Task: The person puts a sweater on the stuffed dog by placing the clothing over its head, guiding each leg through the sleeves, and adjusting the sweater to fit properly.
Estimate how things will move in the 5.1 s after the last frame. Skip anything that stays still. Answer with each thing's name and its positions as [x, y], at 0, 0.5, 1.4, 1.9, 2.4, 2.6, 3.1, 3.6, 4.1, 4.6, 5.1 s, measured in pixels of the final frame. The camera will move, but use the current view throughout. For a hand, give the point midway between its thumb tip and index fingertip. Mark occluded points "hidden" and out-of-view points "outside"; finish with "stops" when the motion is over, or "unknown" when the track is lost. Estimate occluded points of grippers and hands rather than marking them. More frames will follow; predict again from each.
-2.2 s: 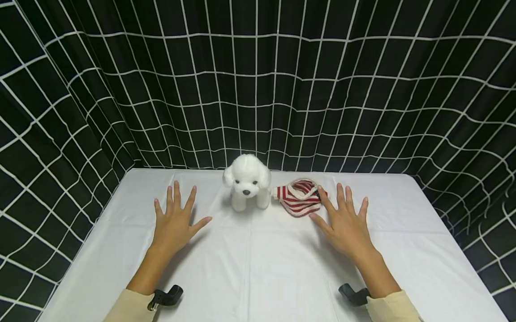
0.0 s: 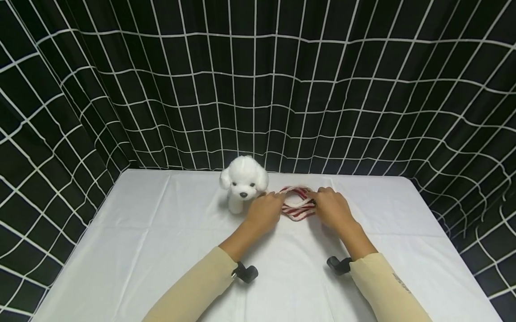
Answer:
red and white striped sweater: [298, 203] [299, 203] [255, 174] [248, 174] [248, 174] [247, 174] [246, 173] [244, 173] [242, 173] [246, 179] [245, 187]
left hand: [290, 198] [291, 191] [249, 167] [242, 165] [236, 160] [217, 153] [240, 164] [236, 172] [245, 191] [250, 191] [237, 187]
right hand: [319, 196] [322, 190] [286, 164] [282, 162] [276, 172] [276, 171] [275, 169] [278, 180] [266, 178] [258, 199] [267, 193]

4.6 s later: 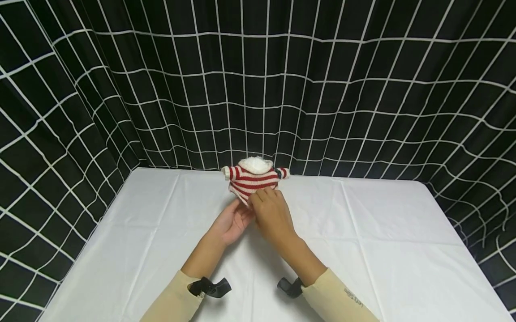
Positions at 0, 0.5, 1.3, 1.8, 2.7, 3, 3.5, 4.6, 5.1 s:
red and white striped sweater: [255, 181] [254, 188] [255, 189] [255, 194] [257, 203] [256, 203] [259, 206] [259, 208] [259, 201]
left hand: [258, 192] [245, 188] [234, 173] [258, 168] [257, 178] [256, 176] [256, 181] [255, 185] [251, 183]
right hand: [267, 201] [276, 195] [293, 170] [274, 165] [281, 179] [281, 178] [281, 184] [284, 188] [287, 178]

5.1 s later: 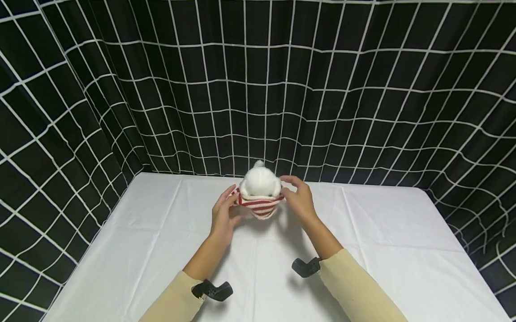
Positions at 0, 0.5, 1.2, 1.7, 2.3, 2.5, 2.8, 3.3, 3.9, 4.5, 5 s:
red and white striped sweater: [260, 206] [255, 204] [255, 212] [256, 211] [256, 211] [256, 209] [256, 212] [259, 209] [265, 219] [275, 228] [280, 227]
white stuffed dog: [260, 189] [256, 188] [257, 193] [259, 192] [260, 192] [258, 191] [259, 191] [260, 190] [266, 205] [276, 239] [281, 242]
left hand: [252, 188] [270, 202] [272, 215] [252, 201] [249, 192] [244, 182] [256, 187] [260, 188] [267, 197] [274, 213] [276, 218]
right hand: [288, 183] [269, 176] [271, 172] [287, 171] [289, 183] [286, 183] [283, 186] [284, 186] [288, 194] [299, 213] [304, 218]

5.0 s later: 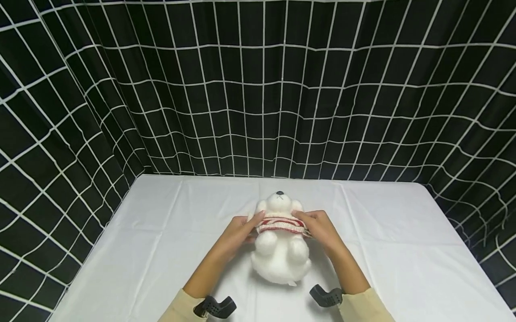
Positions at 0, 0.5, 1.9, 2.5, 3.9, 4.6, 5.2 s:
red and white striped sweater: [280, 224] [280, 221] [281, 219] [275, 218] [274, 220] [270, 225] [266, 228]
left hand: [276, 216] [278, 222] [274, 212] [274, 212] [276, 226] [265, 211] [267, 217]
right hand: [303, 215] [306, 217] [305, 205] [280, 215] [281, 215] [283, 213] [278, 216]

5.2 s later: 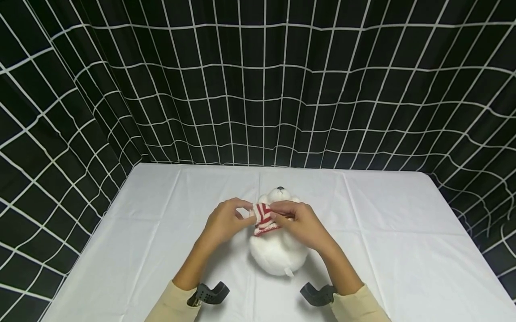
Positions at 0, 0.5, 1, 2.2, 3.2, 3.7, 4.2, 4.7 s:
white stuffed dog: [279, 235] [279, 235] [279, 236] [278, 237] [276, 237] [273, 238] [269, 235] [268, 236]
left hand: [267, 208] [271, 209] [273, 208] [270, 216] [272, 219] [281, 215] [279, 213] [284, 213]
right hand: [279, 207] [281, 208] [279, 207] [281, 210] [282, 212] [277, 208] [301, 213] [297, 208]

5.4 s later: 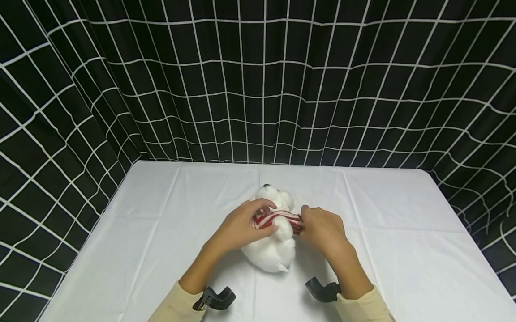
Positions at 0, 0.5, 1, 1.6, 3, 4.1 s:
right hand: [307, 221] [295, 210] [291, 221] [298, 215] [294, 204] [298, 205]

